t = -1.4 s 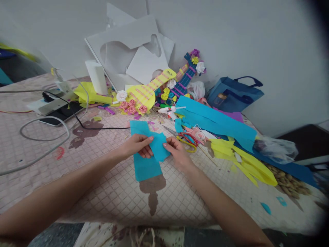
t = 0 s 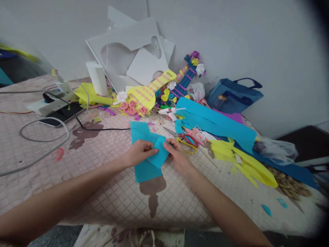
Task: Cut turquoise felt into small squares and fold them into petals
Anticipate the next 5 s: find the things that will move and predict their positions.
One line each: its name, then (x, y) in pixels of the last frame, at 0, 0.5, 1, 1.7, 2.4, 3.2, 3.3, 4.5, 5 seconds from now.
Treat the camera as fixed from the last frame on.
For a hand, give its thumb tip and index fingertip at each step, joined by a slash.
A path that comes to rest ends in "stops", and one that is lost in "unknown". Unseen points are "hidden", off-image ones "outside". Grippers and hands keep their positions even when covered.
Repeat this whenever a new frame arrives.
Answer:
turquoise felt piece: (159, 152) (160, 155) (160, 156) (161, 155) (162, 154) (159, 158) (159, 159) (155, 143) (157, 145)
left hand: (160, 150)/(146, 154) (160, 152)/(147, 155) (160, 153)/(147, 157) (161, 156)/(152, 158) (161, 158)/(158, 160) (159, 150)/(152, 155) (160, 149)/(152, 156) (155, 138)/(148, 145) (156, 140)/(148, 148)
right hand: (164, 144)/(165, 146) (164, 144)/(166, 148) (163, 144)/(165, 149) (165, 143)/(167, 148) (166, 142)/(168, 146) (163, 144)/(165, 148) (162, 145)/(164, 148) (157, 153)/(161, 156) (163, 144)/(166, 151)

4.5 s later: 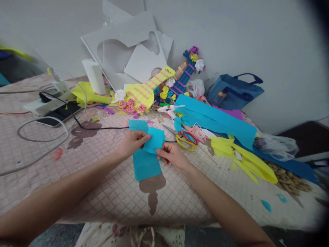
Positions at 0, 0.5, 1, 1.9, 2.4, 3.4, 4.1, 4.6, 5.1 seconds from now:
turquoise felt piece: (154, 141) (155, 143) (156, 146) (155, 144) (153, 139) (152, 136) (147, 127) (157, 141) (142, 125)
red and yellow scissors: (181, 138) (181, 138) (181, 138) (181, 138) (181, 138) (181, 138) (182, 130) (175, 133) (165, 143)
left hand: (153, 136)/(147, 143) (154, 139)/(147, 146) (156, 142)/(148, 148) (154, 138)/(147, 145) (152, 134)/(146, 141) (150, 133)/(145, 139) (145, 127)/(143, 129) (156, 143)/(153, 142) (140, 123)/(137, 126)
right hand: (156, 151)/(160, 154) (161, 142)/(166, 149) (168, 136)/(169, 145) (158, 146)/(160, 149) (158, 144)/(160, 149) (168, 137)/(170, 140) (183, 135)/(186, 133) (162, 141)/(167, 141) (173, 144)/(155, 151)

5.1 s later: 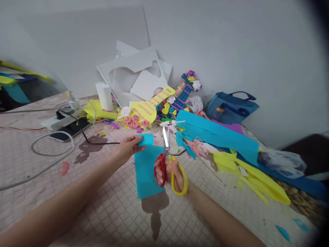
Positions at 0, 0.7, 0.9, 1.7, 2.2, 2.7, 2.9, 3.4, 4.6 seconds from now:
turquoise felt piece: (145, 140) (142, 136) (144, 137) (146, 134) stops
red and yellow scissors: (169, 159) (154, 170) (155, 168) (157, 167) (160, 168) (162, 166) (163, 166) (163, 167) (166, 166)
left hand: (144, 138)/(141, 141) (140, 134)/(139, 136) (141, 135)/(138, 138) (146, 138)/(146, 134) (146, 139)/(144, 133) (146, 139)/(146, 133) (147, 140)/(146, 133) (146, 139)/(146, 134) (148, 141)/(148, 136)
right hand: (176, 160)/(158, 166) (166, 166)/(147, 188) (167, 165)/(148, 184) (171, 162)/(150, 181) (172, 162)/(150, 183) (172, 161)/(153, 182) (173, 161)/(156, 183) stops

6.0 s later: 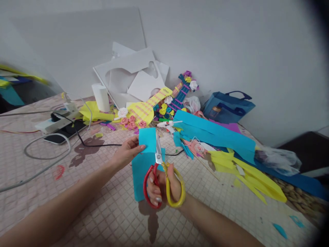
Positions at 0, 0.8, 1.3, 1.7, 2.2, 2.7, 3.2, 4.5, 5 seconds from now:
turquoise felt piece: (148, 140) (150, 142) (151, 146) (147, 142) (134, 138) (132, 144) (130, 141) stops
turquoise felt piece: (145, 161) (145, 161) (145, 161) (145, 161) (145, 161) (145, 161) (151, 161) (158, 151) (158, 153)
red and yellow scissors: (161, 167) (162, 165) (163, 163) (169, 157) (185, 151) (190, 157) (193, 158) stops
left hand: (146, 146)/(147, 141) (148, 150)/(149, 143) (150, 153)/(151, 146) (145, 147)/(147, 140) (135, 140)/(135, 134) (139, 142)/(140, 140) (142, 152)/(148, 146) (155, 165)/(158, 147) (154, 162)/(156, 146)
right hand: (171, 163)/(154, 182) (173, 163)/(157, 180) (174, 160)/(157, 177) (176, 155)/(162, 167) (184, 154)/(190, 151) (189, 153)/(192, 151) (165, 158)/(161, 157) (169, 153)/(168, 150) (166, 161)/(164, 158)

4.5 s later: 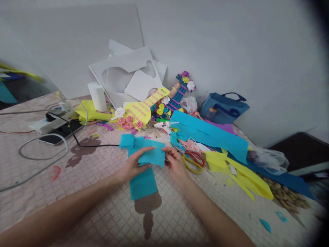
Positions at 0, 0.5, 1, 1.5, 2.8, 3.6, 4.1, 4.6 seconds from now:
turquoise felt piece: (153, 154) (153, 155) (154, 150) (153, 154) (147, 167) stops
left hand: (151, 165)/(154, 147) (150, 162)/(152, 146) (149, 157)/(147, 157) (148, 154)/(142, 152) (150, 156)/(145, 158) (149, 156)/(147, 158) (150, 156)/(147, 159) (149, 155)/(144, 161)
right hand: (165, 154)/(164, 151) (162, 161)/(160, 158) (160, 158)/(163, 159) (159, 158)/(163, 160) (156, 160)/(157, 163) (158, 158)/(158, 163) stops

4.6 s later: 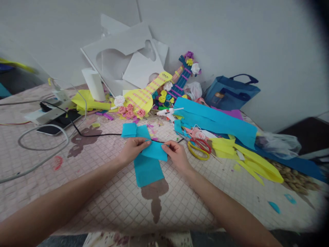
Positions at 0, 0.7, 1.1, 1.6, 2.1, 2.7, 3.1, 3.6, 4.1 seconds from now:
turquoise felt piece: (155, 151) (156, 151) (156, 151) (156, 152) (154, 163) (154, 148) (155, 148) (153, 145) (153, 145)
left hand: (153, 142)/(148, 149) (153, 142)/(148, 148) (153, 142)/(145, 149) (154, 144)/(150, 149) (157, 153)/(154, 156) (154, 141)/(150, 145) (154, 140)/(150, 145) (153, 137)/(149, 142) (152, 137)/(148, 141)
right hand: (162, 146)/(163, 149) (163, 146)/(164, 149) (163, 146)/(164, 149) (163, 148)/(164, 151) (159, 151)/(159, 154) (161, 147)/(163, 150) (158, 149)/(161, 155) (151, 156)/(153, 161) (152, 156)/(154, 157)

